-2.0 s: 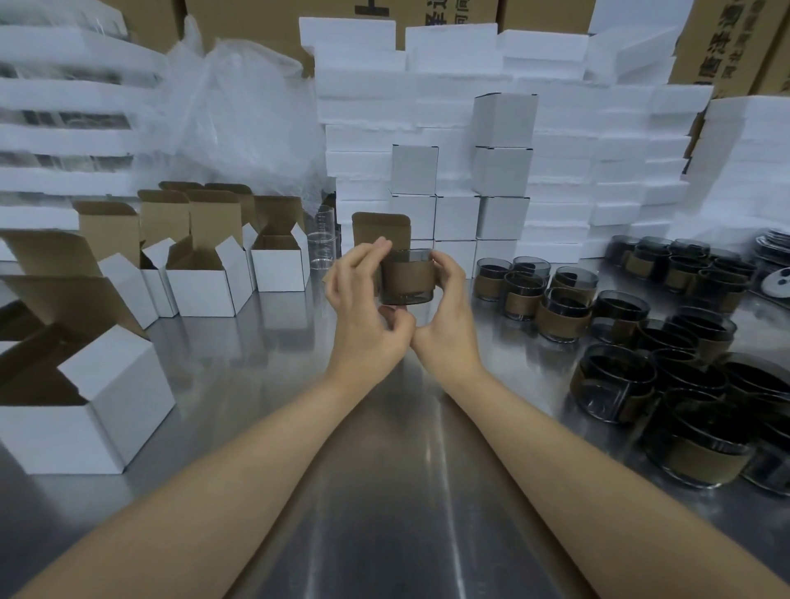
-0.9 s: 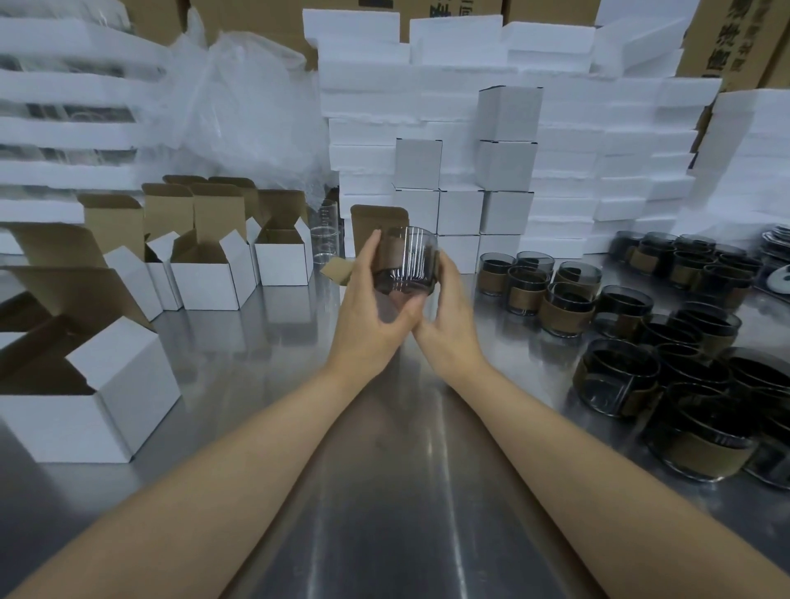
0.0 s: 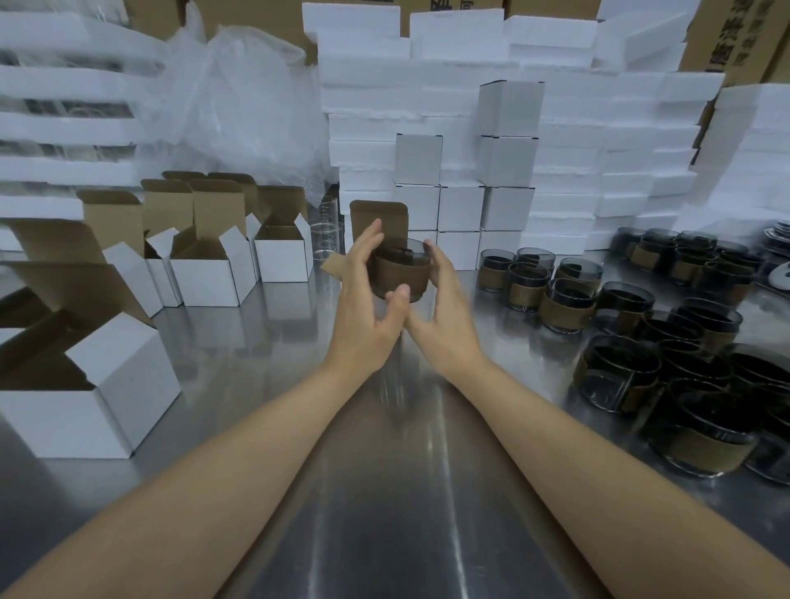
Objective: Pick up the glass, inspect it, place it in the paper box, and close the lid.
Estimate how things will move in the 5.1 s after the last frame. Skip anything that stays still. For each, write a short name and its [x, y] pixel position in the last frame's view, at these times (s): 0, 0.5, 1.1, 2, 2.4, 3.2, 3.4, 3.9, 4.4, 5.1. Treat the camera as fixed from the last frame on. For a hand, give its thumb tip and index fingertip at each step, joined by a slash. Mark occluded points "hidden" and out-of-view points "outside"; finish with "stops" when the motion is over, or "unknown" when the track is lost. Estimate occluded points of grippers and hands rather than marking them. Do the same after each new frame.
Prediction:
smoky glass with brown sleeve: [400, 270] [410, 272] [428, 241] [422, 257] [407, 281] hidden hidden hidden hidden hidden
small white paper box: [375, 262] [375, 262] [375, 295] [412, 317] [412, 317] [414, 319] [415, 320] [408, 319] [404, 317] [364, 278]
left hand: [403, 281]/[385, 231] [400, 304]/[390, 232] [359, 270]/[352, 251] [375, 277]/[381, 249] [383, 278]/[388, 276] [394, 281]/[400, 269] [396, 278]/[409, 272] [405, 264]/[405, 262] [399, 287]/[407, 264] [370, 290]/[327, 244]
right hand: [386, 292]/[422, 237] [396, 305]/[435, 249] [435, 245]/[444, 221] [412, 261]/[437, 247] [398, 289]/[417, 287] [430, 280]/[427, 258] [431, 283]/[425, 270] [429, 263]/[414, 273] [423, 286]/[400, 284] [431, 277]/[420, 282]

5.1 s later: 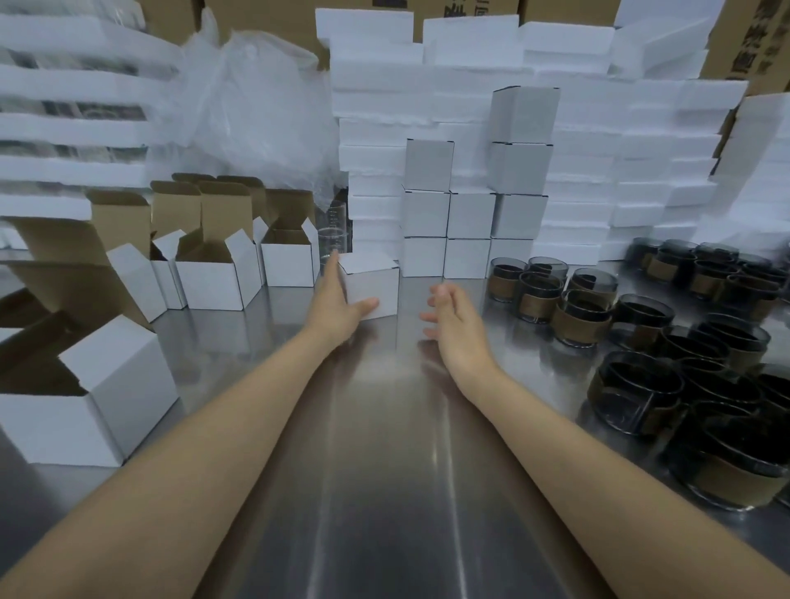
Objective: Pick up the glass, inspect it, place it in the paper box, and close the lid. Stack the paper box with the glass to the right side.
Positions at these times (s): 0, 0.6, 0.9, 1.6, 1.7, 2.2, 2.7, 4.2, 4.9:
small white paper box: [369, 285] [373, 249] stops
small white paper box: [290, 256] [290, 256] [290, 256] [295, 253] [309, 250] [401, 298] [396, 309] [396, 316] [363, 290]
smoky glass with brown sleeve: [538, 298] [538, 298] [538, 298] [538, 298] [538, 298] [538, 298] [538, 298] [538, 297] [497, 300]
left hand: [377, 297]/[334, 249] [352, 268]/[336, 264] [352, 268]/[346, 257] [336, 266]/[327, 255] [342, 267]/[331, 247] [413, 301]/[414, 274] [372, 276]/[372, 270] [407, 312]/[376, 279] [352, 289]/[324, 255]
right hand: [439, 285]/[427, 290] [433, 292]/[415, 302] [431, 294]/[413, 303] [433, 297]/[415, 306] [430, 299]/[416, 304] [397, 321]/[447, 263] [415, 324]/[392, 267] [485, 318]/[497, 291] [491, 292]/[500, 282]

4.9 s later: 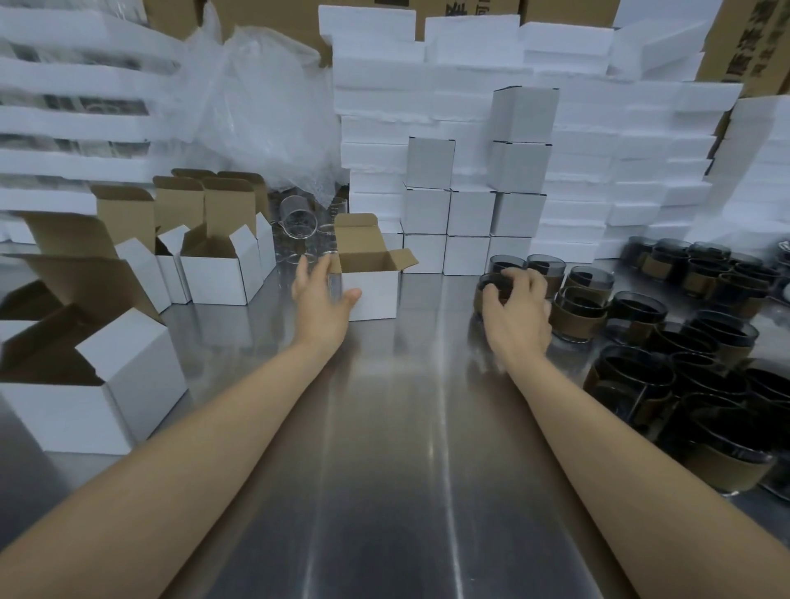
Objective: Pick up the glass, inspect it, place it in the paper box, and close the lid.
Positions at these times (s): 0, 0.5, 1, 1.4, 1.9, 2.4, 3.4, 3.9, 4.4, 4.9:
smoky glass with brown sleeve: [496, 296] [464, 298] [427, 307] [420, 299] [420, 309] [420, 310] [418, 294] [421, 302] [417, 287] [413, 291]
left hand: [355, 284]/[327, 252] [363, 286]/[355, 246] [415, 332]/[417, 279] [413, 321]/[407, 262] [421, 338]/[410, 285] [423, 339]/[407, 286] [430, 327]/[419, 266] [420, 335]/[419, 270] [429, 317]/[411, 255] [433, 322]/[403, 273]
right hand: [491, 288]/[499, 279] [477, 301]/[479, 273] [428, 333]/[443, 280] [419, 321]/[428, 270] [421, 335]/[429, 283] [426, 342]/[428, 291] [423, 327]/[424, 294] [423, 327]/[425, 272] [422, 315]/[431, 254] [418, 327]/[424, 268]

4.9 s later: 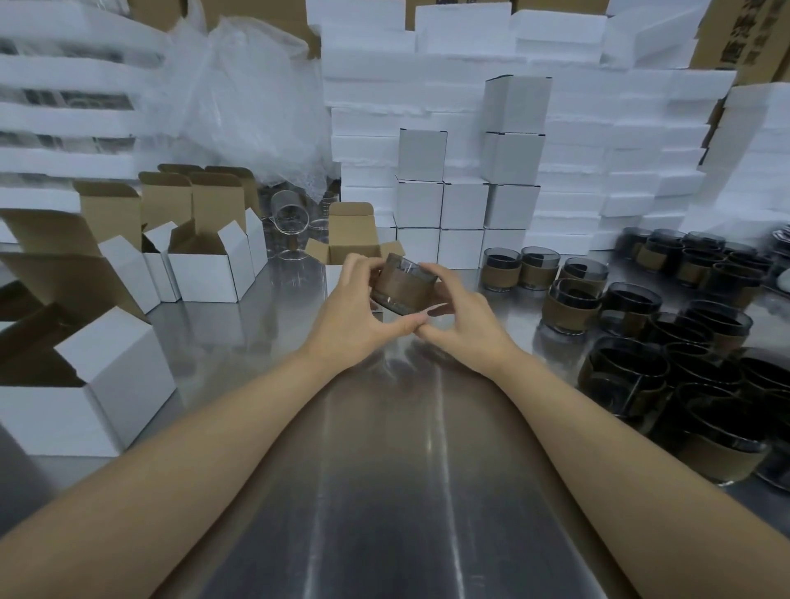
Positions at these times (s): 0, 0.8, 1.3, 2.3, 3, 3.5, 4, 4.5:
small white paper box: [346, 270] [346, 270] [346, 270] [346, 270] [346, 270] [368, 283] [407, 291] [407, 297]
smoky glass with brown sleeve: [405, 285] [412, 289] [416, 289] [418, 289] [414, 280] [415, 259] [430, 246] [412, 265]
left hand: [426, 316]/[395, 267] [425, 319]/[400, 261] [419, 323]/[397, 239] [408, 288]/[407, 255] [417, 295]/[398, 237] [340, 264]/[344, 251] [381, 273]/[387, 257] [382, 275]/[386, 258]
right hand: [411, 321]/[416, 262] [408, 318]/[418, 265] [403, 322]/[424, 270] [401, 321]/[426, 260] [398, 305]/[427, 250] [398, 289]/[437, 242] [408, 260]/[446, 253] [400, 273]/[416, 276]

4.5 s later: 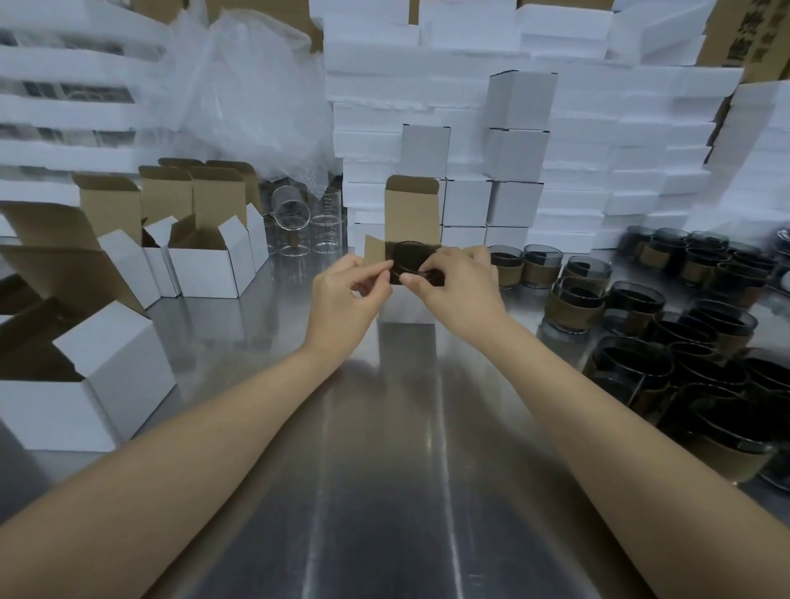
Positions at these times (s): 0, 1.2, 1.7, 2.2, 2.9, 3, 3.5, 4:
small white paper box: [409, 294] [403, 303] [402, 304] [402, 303] [408, 301] [395, 286] [329, 197] [367, 200]
left hand: [383, 271]/[388, 255] [381, 274]/[379, 248] [377, 270]/[393, 262] [394, 263]/[401, 256] [419, 324]/[385, 261] [404, 302]/[371, 256] [354, 209]/[291, 197] [364, 213]/[351, 202]
right hand: [402, 270]/[418, 273] [429, 277]/[414, 273] [428, 274]/[437, 255] [421, 275]/[416, 255] [427, 276]/[419, 268] [437, 273]/[436, 265] [398, 299]/[389, 302] [401, 314]/[388, 315]

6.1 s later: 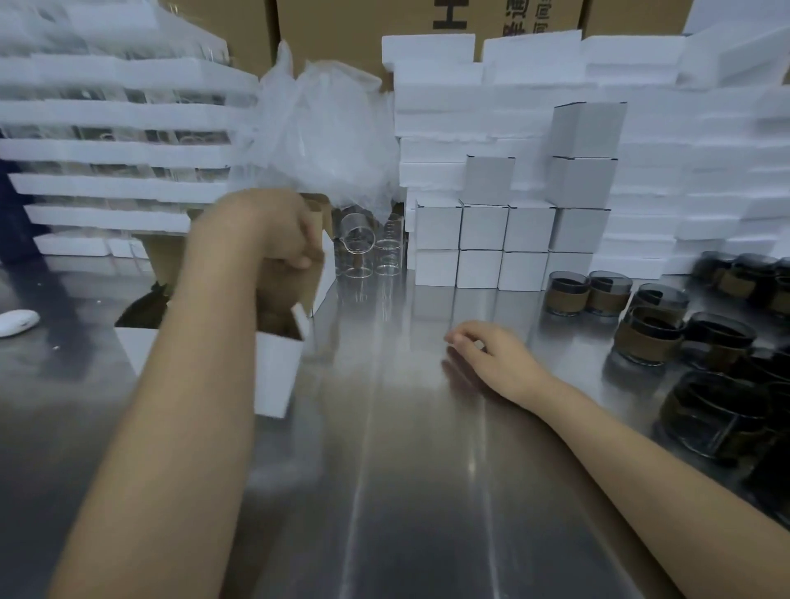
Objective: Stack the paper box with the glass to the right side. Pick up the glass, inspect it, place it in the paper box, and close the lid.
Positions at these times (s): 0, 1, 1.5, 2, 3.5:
white paper box: [262, 358] [465, 334] [469, 331] [477, 325] [467, 304]
smoky glass with brown sleeve: [647, 336] [647, 336] [647, 336] [647, 336] [552, 320]
left hand: [301, 262]/[312, 256] [440, 285]/[450, 276] [443, 291]/[445, 268] [486, 301]/[462, 286] [443, 309]/[404, 281]
right hand: [454, 337]/[443, 341] [485, 295]/[477, 278] [513, 299]/[495, 271] [488, 300]/[512, 285] [527, 315]/[552, 307]

